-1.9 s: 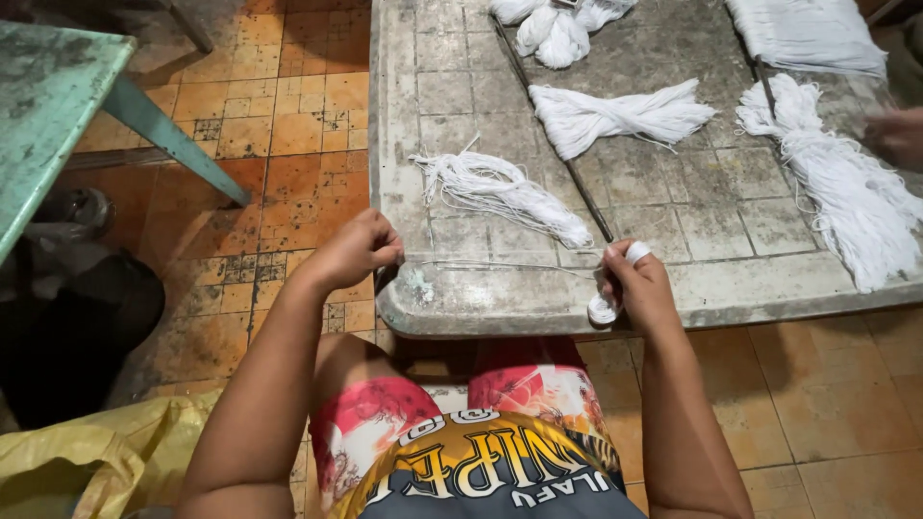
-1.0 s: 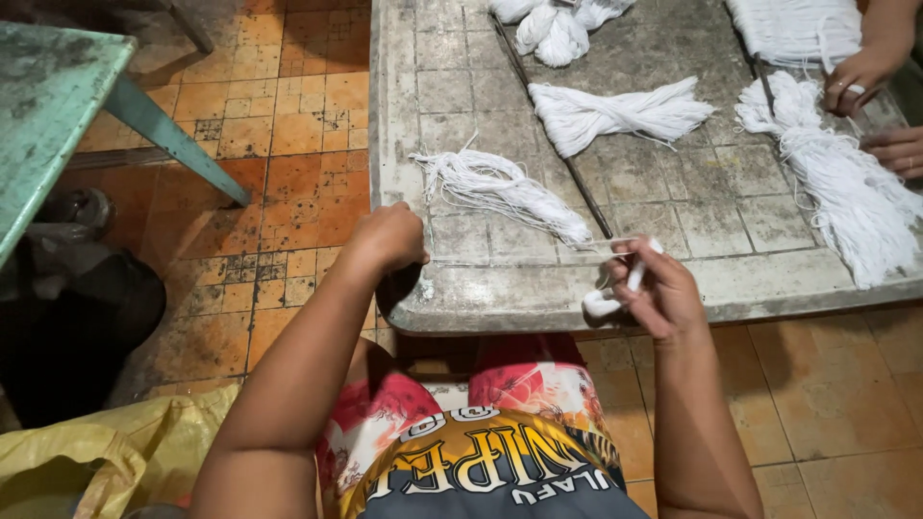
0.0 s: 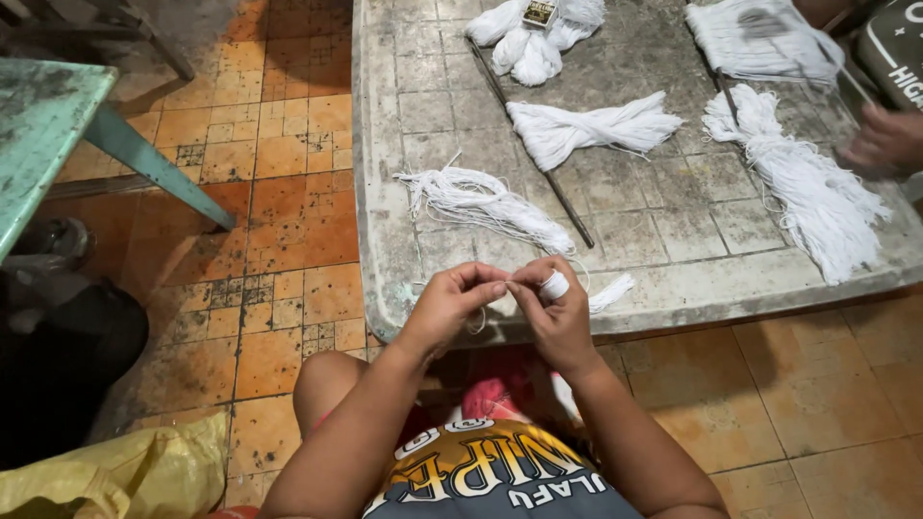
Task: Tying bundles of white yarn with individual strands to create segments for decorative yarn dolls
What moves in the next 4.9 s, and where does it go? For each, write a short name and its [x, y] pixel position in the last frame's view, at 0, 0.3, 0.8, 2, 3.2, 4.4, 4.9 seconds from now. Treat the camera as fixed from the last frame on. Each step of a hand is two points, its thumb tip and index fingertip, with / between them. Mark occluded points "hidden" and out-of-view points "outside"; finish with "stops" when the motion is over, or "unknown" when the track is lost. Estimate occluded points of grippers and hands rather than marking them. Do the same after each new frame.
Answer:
small hank of white yarn loops: [580, 300] [557, 313] [545, 308] [541, 323] [622, 288] [550, 303] [578, 289]
single white yarn strand: hidden hidden hidden hidden [449, 221] [477, 282] [495, 280]
left hand: [508, 295]/[509, 283] [519, 311]/[520, 299] [505, 279]/[503, 277] [529, 309]/[525, 301] [365, 205]/[360, 210] [400, 240]/[408, 233] [411, 283]/[411, 278]
right hand: [508, 282]/[511, 278] [508, 295]/[499, 298] [519, 288]/[517, 287] [500, 341]/[501, 303] [500, 292]/[536, 231] [538, 271]/[536, 272] [596, 241]/[591, 243]

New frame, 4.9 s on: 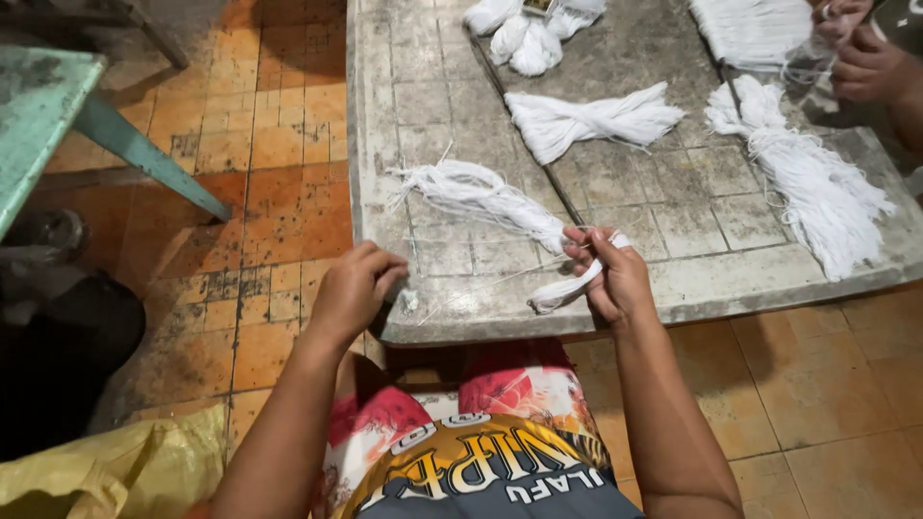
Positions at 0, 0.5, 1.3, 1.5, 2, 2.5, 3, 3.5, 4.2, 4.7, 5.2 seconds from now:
small hank of white yarn loops: [574, 284] [572, 286] [576, 289] [585, 296] [538, 288] [528, 290] [541, 278] [554, 279] [529, 310] [689, 269] [629, 289]
single white yarn strand: [490, 274] [497, 275] [495, 245] [496, 238] [497, 274] [499, 286] [494, 270] [497, 273] hidden hidden hidden
left hand: [405, 277]/[404, 272] [421, 327]/[413, 325] [411, 240]/[398, 238] [396, 237]/[387, 238] [503, 273]/[515, 249] [506, 294]/[507, 284] [487, 270]/[485, 265] [492, 276]/[489, 272] [520, 292]/[516, 280] [499, 253]/[497, 256] [525, 234]/[517, 236]
right hand: [593, 235]/[588, 237] [594, 236]/[590, 236] [598, 243]/[592, 241] [613, 245]/[605, 244] [496, 281]/[497, 276] [497, 263]/[495, 291] [501, 273]/[501, 272] [506, 275]/[511, 270] [490, 345]/[482, 303] [736, 231]/[774, 204] [546, 256]/[552, 212]

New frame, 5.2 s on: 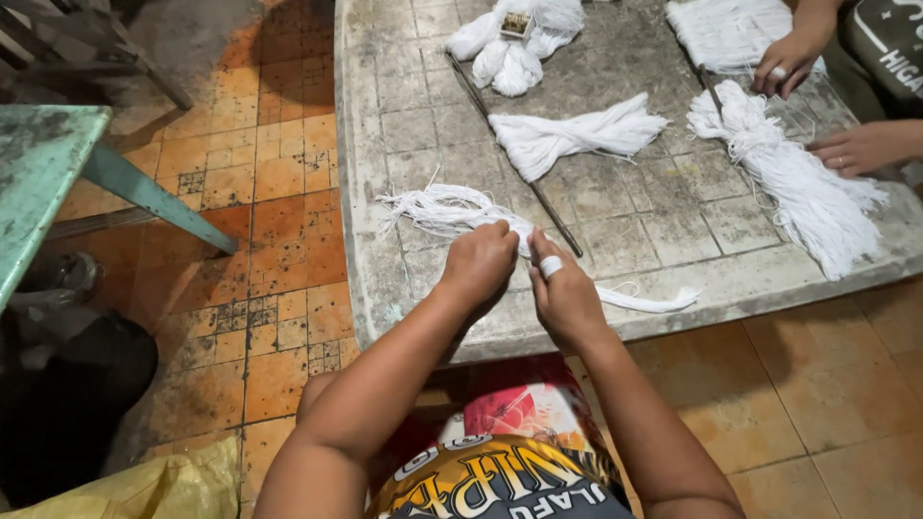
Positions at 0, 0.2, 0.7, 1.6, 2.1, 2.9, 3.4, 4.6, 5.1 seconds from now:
small hank of white yarn loops: [617, 298] [620, 302] [616, 298] [623, 301] [572, 311] [566, 288] [571, 296] [518, 318] [560, 315]
single white yarn strand: hidden hidden hidden hidden [478, 280] [482, 253] [477, 296] [480, 266] [475, 272]
left hand: [513, 250]/[505, 252] [493, 245]/[486, 241] [457, 243]/[454, 240] [77, 171]/[100, 162] [476, 265]/[471, 266] [409, 263]/[404, 261] [388, 320]/[386, 312] [447, 269]/[453, 273] [386, 258]/[386, 250]
right hand: [533, 270]/[536, 227] [523, 275]/[535, 232] [518, 277]/[532, 234] [531, 273]/[540, 237] [495, 291]/[494, 282] [574, 240]/[573, 243] [581, 245]/[576, 253] [557, 246]/[556, 245] [585, 249]/[581, 253]

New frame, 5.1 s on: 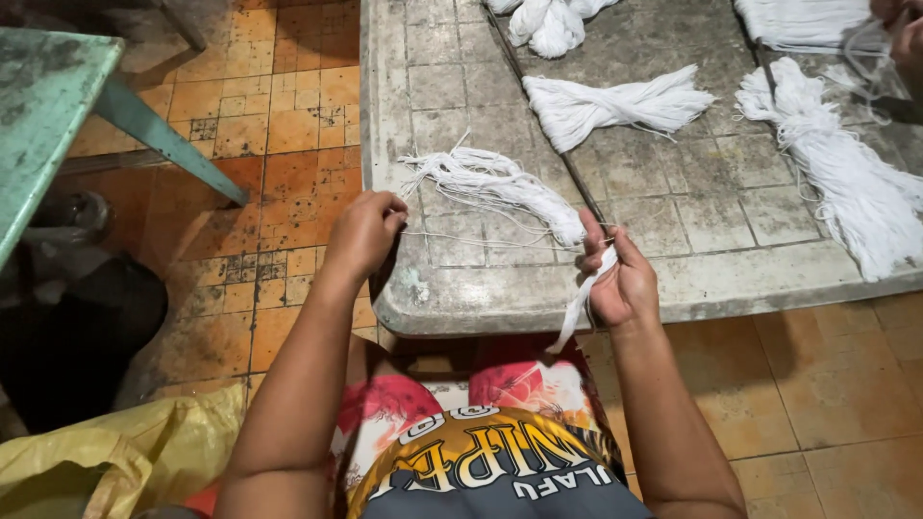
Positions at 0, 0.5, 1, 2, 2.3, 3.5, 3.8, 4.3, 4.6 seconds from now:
small hank of white yarn loops: [581, 296] [581, 294] [584, 289] [581, 293] [581, 293] [549, 280] [559, 280] [514, 329] [538, 292]
single white yarn strand: [498, 244] [514, 244] [509, 236] [494, 238] [494, 243] [509, 256] [516, 264] [508, 278] [506, 258]
left hand: [406, 222]/[406, 214] [454, 245]/[453, 241] [433, 247]/[428, 243] [403, 243]/[395, 244] [407, 248]/[399, 246] [516, 258]/[532, 245] [513, 273]/[516, 263] [528, 293]/[529, 280] [501, 260]/[499, 252]
right hand: [616, 229]/[611, 234] [618, 229]/[612, 233] [619, 229]/[612, 232] [603, 230]/[595, 234] [602, 230]/[594, 234] [516, 272]/[515, 268] [516, 264]/[519, 262] [508, 271]/[490, 268] [517, 268]/[515, 266]

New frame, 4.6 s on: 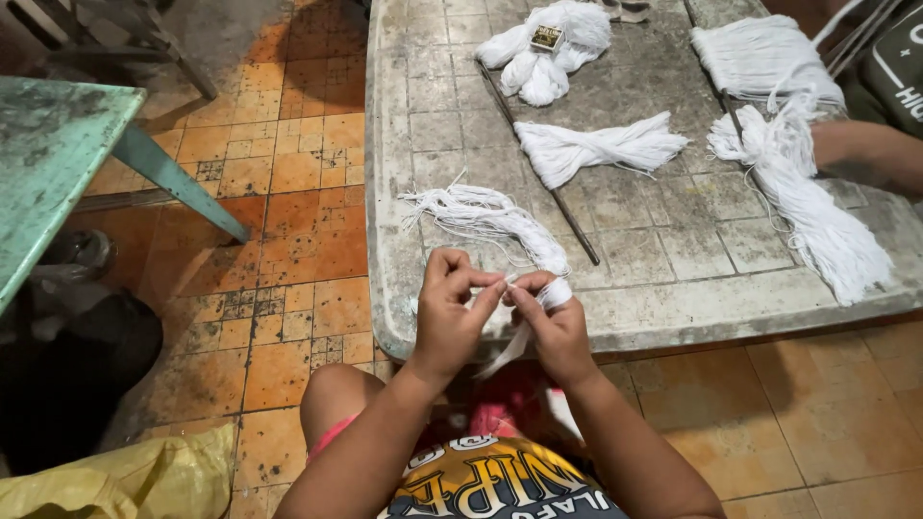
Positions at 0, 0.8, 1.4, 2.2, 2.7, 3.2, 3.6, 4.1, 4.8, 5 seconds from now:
small hank of white yarn loops: [537, 314] [556, 306] [604, 297] [625, 321] [631, 325] [576, 311] [578, 312] [595, 315] stops
single white yarn strand: hidden hidden hidden hidden [378, 192] [495, 282] [495, 297] [485, 281] [481, 295] [506, 293]
left hand: [501, 283]/[500, 277] [513, 291]/[512, 282] [541, 320]/[541, 322] [517, 255]/[516, 254] [210, 148]/[220, 143] [496, 285]/[487, 276] [469, 265]/[471, 260] [369, 272]/[370, 266] [380, 314]/[373, 315] [437, 339]/[434, 341]
right hand: [516, 292]/[514, 291] [543, 283]/[538, 293] [569, 291]/[629, 211] [516, 303]/[538, 250] [513, 305]/[542, 251] [499, 301]/[518, 244] [575, 272]/[572, 264] [604, 260]/[601, 251] stops

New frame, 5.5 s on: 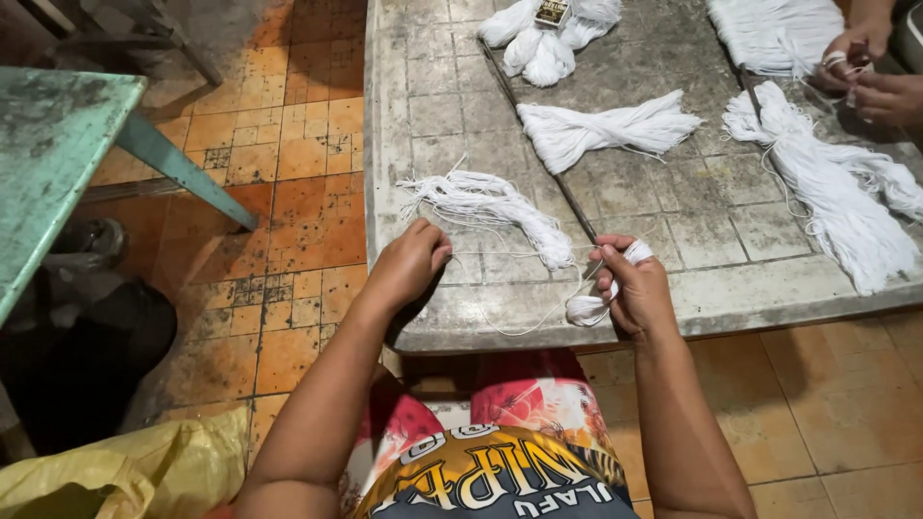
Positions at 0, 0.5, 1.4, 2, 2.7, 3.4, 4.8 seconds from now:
small hank of white yarn loops: [596, 301] [597, 304] [641, 272] [583, 294] [540, 304] [561, 290] [617, 281]
single white yarn strand: [534, 320] [530, 254] [532, 265] [520, 267] [517, 286] [516, 271] hidden
left hand: [452, 253]/[442, 251] [451, 241]/[439, 230] [467, 236]/[462, 217] [523, 275]/[522, 269] [530, 288]/[529, 282] [508, 274]/[507, 272] [541, 309]/[539, 309]
right hand: [603, 246]/[601, 239] [612, 245]/[607, 236] [574, 258]/[599, 224] [525, 273]/[542, 240] [514, 276]/[503, 291] [520, 274]/[524, 271] [645, 226]/[679, 174]

